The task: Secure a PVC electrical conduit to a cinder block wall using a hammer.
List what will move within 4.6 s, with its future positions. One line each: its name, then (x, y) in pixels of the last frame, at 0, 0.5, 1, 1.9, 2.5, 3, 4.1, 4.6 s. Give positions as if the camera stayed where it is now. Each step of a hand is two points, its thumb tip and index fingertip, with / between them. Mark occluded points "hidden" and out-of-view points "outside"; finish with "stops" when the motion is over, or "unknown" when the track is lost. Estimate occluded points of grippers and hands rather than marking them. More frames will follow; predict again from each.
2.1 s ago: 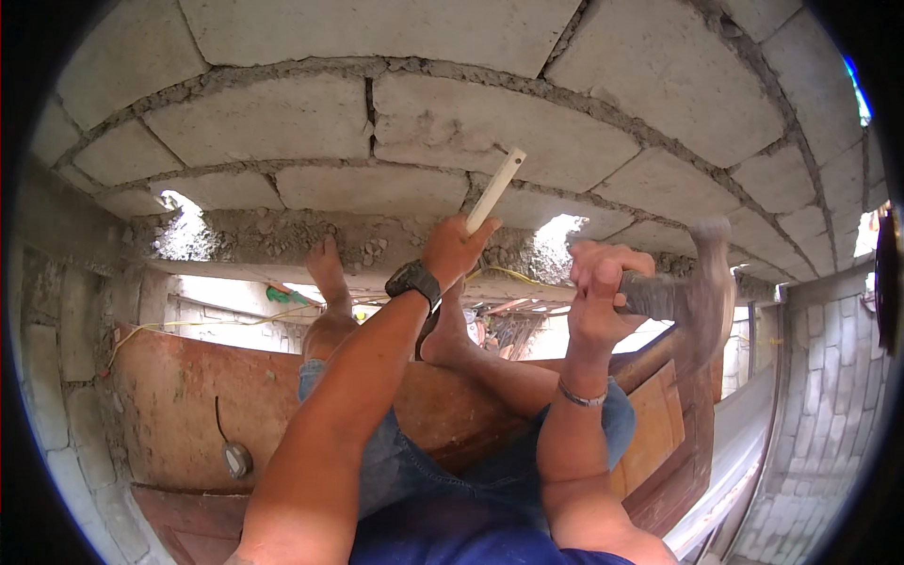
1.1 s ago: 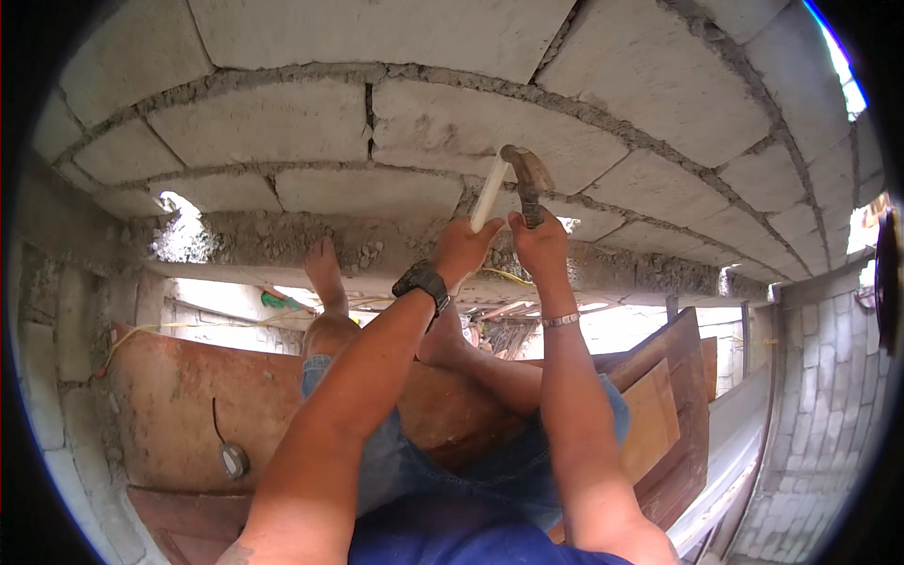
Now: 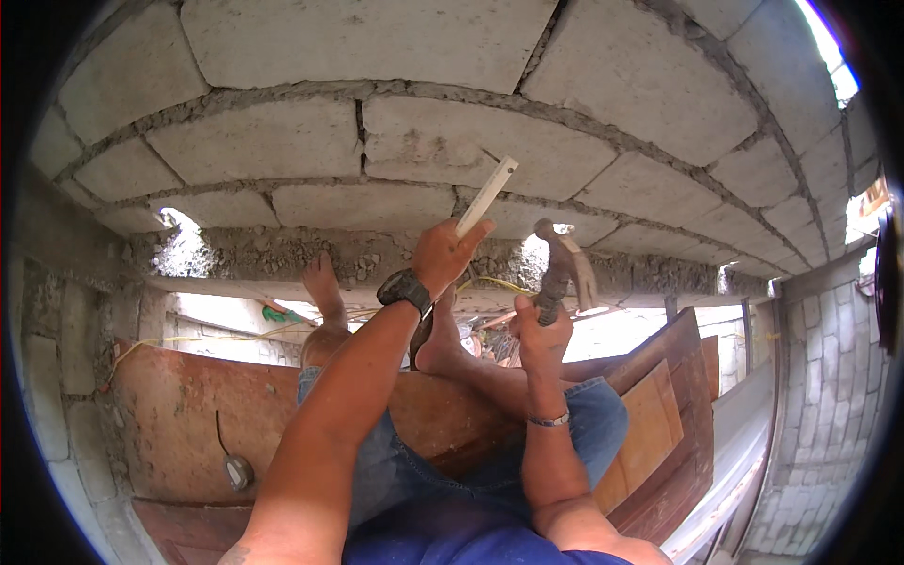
white PVC pipe with a nail through its end: (473, 216) (472, 221) (477, 216) (475, 218) (482, 215) (480, 212) (493, 209) (485, 208)
claw hammer: (558, 275) (522, 219) (527, 222) (599, 256) (596, 263) (609, 267) (649, 309) (529, 191)
left hand: (489, 224)/(463, 246) (486, 223)/(471, 246) (493, 228)/(476, 255) (489, 227)/(468, 249) (494, 223)/(475, 242) (494, 223)/(475, 239) (508, 220)/(495, 245) (502, 222)/(488, 248)
right hand: (517, 297)/(524, 312) (509, 239)/(519, 240) (509, 248)/(523, 251) (547, 262)/(553, 270) (541, 267)/(547, 274) (550, 266)/(560, 272) (571, 238)/(577, 228) (531, 212)/(543, 207)

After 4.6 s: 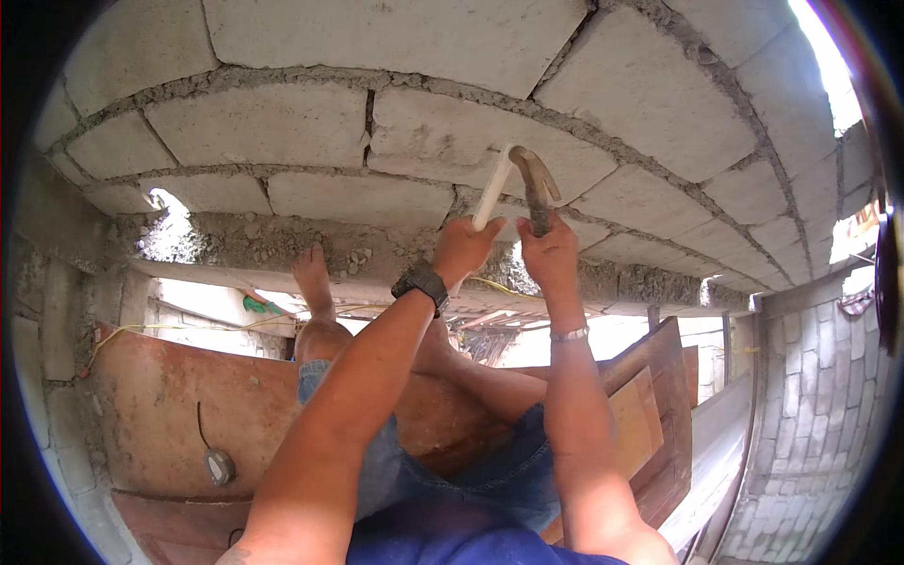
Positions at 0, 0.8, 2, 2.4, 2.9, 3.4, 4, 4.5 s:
white PVC pipe with a nail through its end: (486, 208) (497, 227) (459, 221) (465, 211) stops
claw hammer: (535, 195) (549, 256) (514, 319) (509, 323) (511, 322) (514, 323) (580, 291) (520, 231)
left hand: (503, 223)/(486, 248) (512, 244)/(488, 265) (467, 237)/(435, 235) (474, 227)/(439, 227) (476, 223)/(445, 226) (476, 221)/(445, 224) (480, 218)/(448, 221) (479, 215)/(457, 225)
right hand: (537, 215)/(548, 211) (518, 279)/(527, 296) (489, 336)/(490, 352) (485, 341)/(487, 352) (487, 340)/(489, 352) (488, 340)/(490, 352) (539, 255)/(548, 256) (517, 254)/(524, 256)

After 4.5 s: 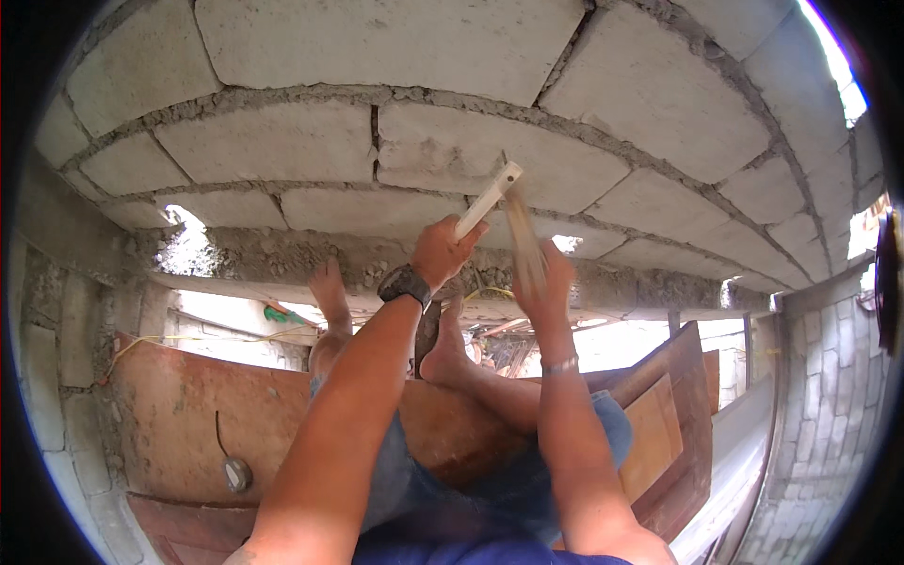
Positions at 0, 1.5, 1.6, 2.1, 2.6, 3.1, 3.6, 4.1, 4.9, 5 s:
white PVC pipe with a nail through its end: (470, 219) (480, 220) (477, 218) (484, 227) (485, 218) (485, 216) (485, 214) (494, 222) (475, 221) (472, 220)
claw hammer: (525, 243) (544, 227) (532, 222) (581, 274) (618, 287) (667, 284) (584, 254) (548, 289) (537, 300) (501, 329)
left hand: (485, 227)/(465, 238) (495, 232)/(477, 248) (491, 231)/(471, 250) (502, 238)/(476, 248) (503, 228)/(481, 248) (500, 226)/(482, 243) (502, 226)/(484, 243) (511, 233)/(491, 270) (488, 236)/(458, 234) (479, 235)/(453, 226)
right hand: (523, 266)/(531, 267) (524, 243)/(530, 246) (519, 246)/(528, 251) (541, 288)/(548, 294) (569, 281)/(575, 289) (592, 262)/(597, 259) (546, 233)/(560, 226) (519, 315)/(528, 326) (507, 326)/(513, 337) (484, 358)/(493, 362)

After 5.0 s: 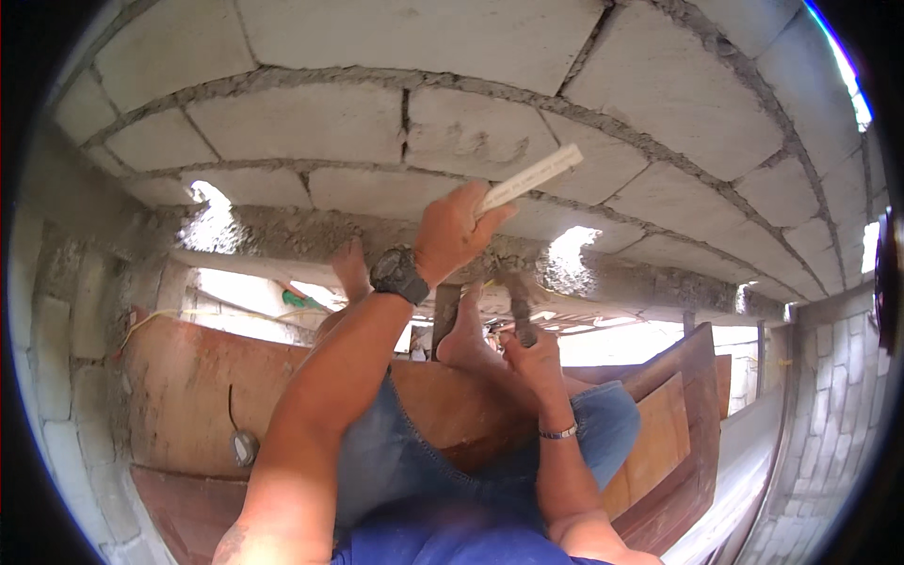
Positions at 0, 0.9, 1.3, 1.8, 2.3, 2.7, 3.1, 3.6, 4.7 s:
white PVC pipe with a nail through its end: (497, 198) (218, 538) (254, 562) (170, 462) (462, 222) (484, 192) (482, 195) (484, 197) (481, 190)
claw hammer: (520, 309) (466, 398) (438, 395) (433, 393) (436, 393) (450, 406) stops
orange electrical box: hidden (255, 545) (257, 548) (132, 429) (466, 168) (483, 151) stops
left hand: (504, 212)/(479, 203) (227, 530)/(227, 541) (258, 546)/(257, 556) (138, 443)/(137, 408) (486, 176)/(477, 181) (504, 157)/(493, 165) stops
right hand: (502, 337)/(511, 343) (458, 400)/(451, 384) (451, 403)/(460, 397) (445, 402)/(454, 392) (451, 409)/(455, 395) (456, 417)/(464, 412) stops

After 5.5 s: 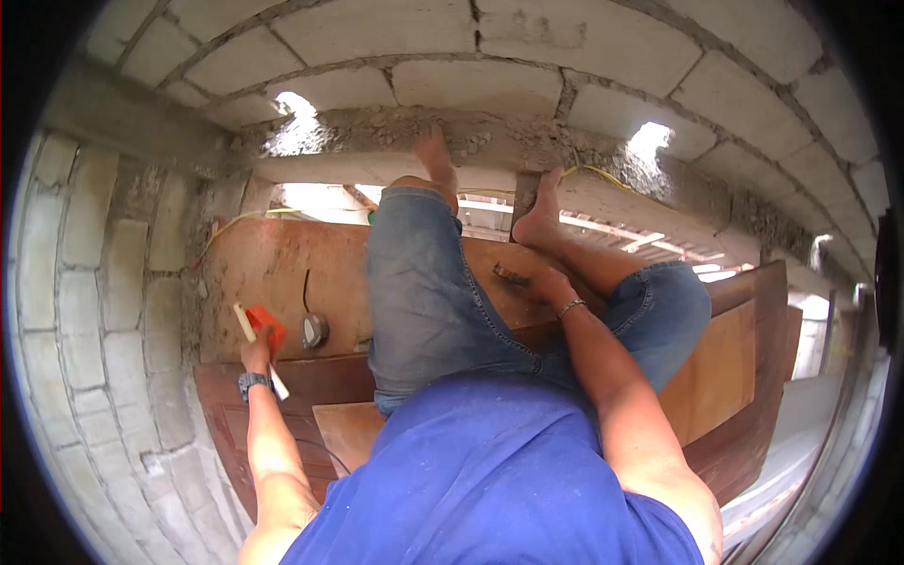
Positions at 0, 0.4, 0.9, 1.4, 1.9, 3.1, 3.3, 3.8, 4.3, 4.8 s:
white PVC pipe with a nail through its end: (260, 352) (283, 403) (300, 474) (228, 397) (460, 78) (488, 55) (486, 55) (485, 55) stops
claw hammer: (514, 280) (536, 266) (505, 283) (510, 243) (629, 140) (613, 103) (601, 112) (542, 71) (551, 83) (573, 130)
orange electrical box: (267, 329) (282, 396) (305, 462) (306, 459) hidden hidden hidden hidden hidden hidden
left hand: (268, 326)/(265, 338) (293, 388)/(291, 398) (308, 455)/(299, 463) (218, 376)/(227, 387) (467, 90)/(454, 75) (499, 58)/(477, 71) (497, 59)/(477, 65) (497, 63)/(474, 68) (492, 56)/(470, 66) (498, 54)/(471, 67)
right hand: (516, 292)/(528, 283) (538, 279)/(542, 262) (518, 295)/(525, 288) (516, 264)/(530, 256) (584, 154)/(589, 161) (564, 104)/(573, 112) (557, 87)/(566, 92) (545, 101)/(552, 84) (539, 101)/(549, 92) (525, 95)/(540, 78)

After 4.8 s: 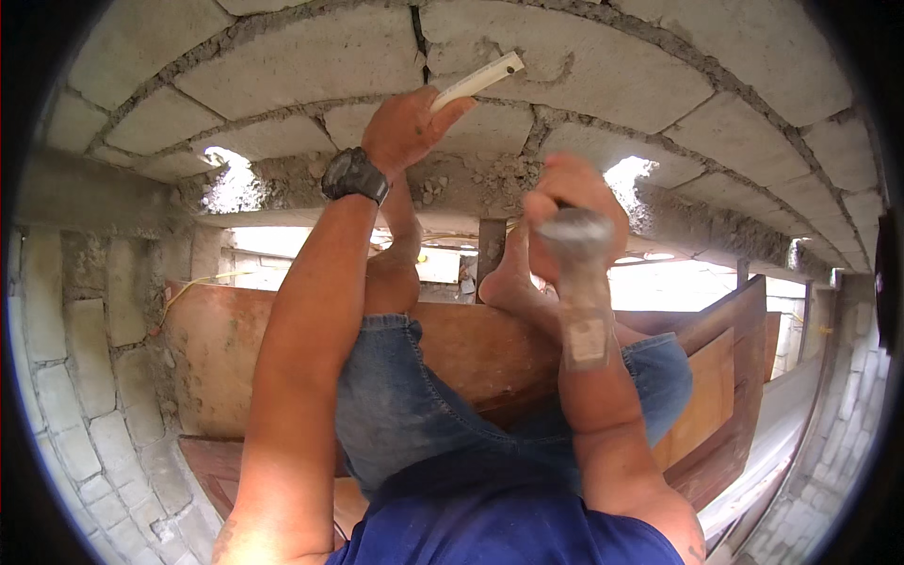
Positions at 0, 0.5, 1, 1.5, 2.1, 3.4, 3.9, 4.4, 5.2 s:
white PVC pipe with a nail through its end: (449, 96) (459, 98) (467, 93) (476, 105) (461, 104) (474, 98) (495, 95) (500, 95) (498, 104)
claw hammer: (579, 261) (548, 120) (568, 153) (587, 201) (632, 263) (553, 126) (672, 194) (600, 140) (605, 179)
left hand: (473, 107)/(436, 117) (482, 108)/(439, 122) (480, 103)/(442, 115) (495, 121)/(454, 124) (476, 116)/(448, 107) (500, 117)/(451, 123) (515, 113)/(465, 122) (524, 108)/(473, 123) (515, 122)/(467, 130)
right hand: (517, 201)/(539, 175) (523, 148)/(533, 153) (542, 177)/(555, 178) (551, 217)/(563, 212) (556, 201)/(566, 185) (525, 151)/(532, 170) (586, 167)/(578, 172) (551, 153)/(550, 169) (567, 206)/(573, 212)

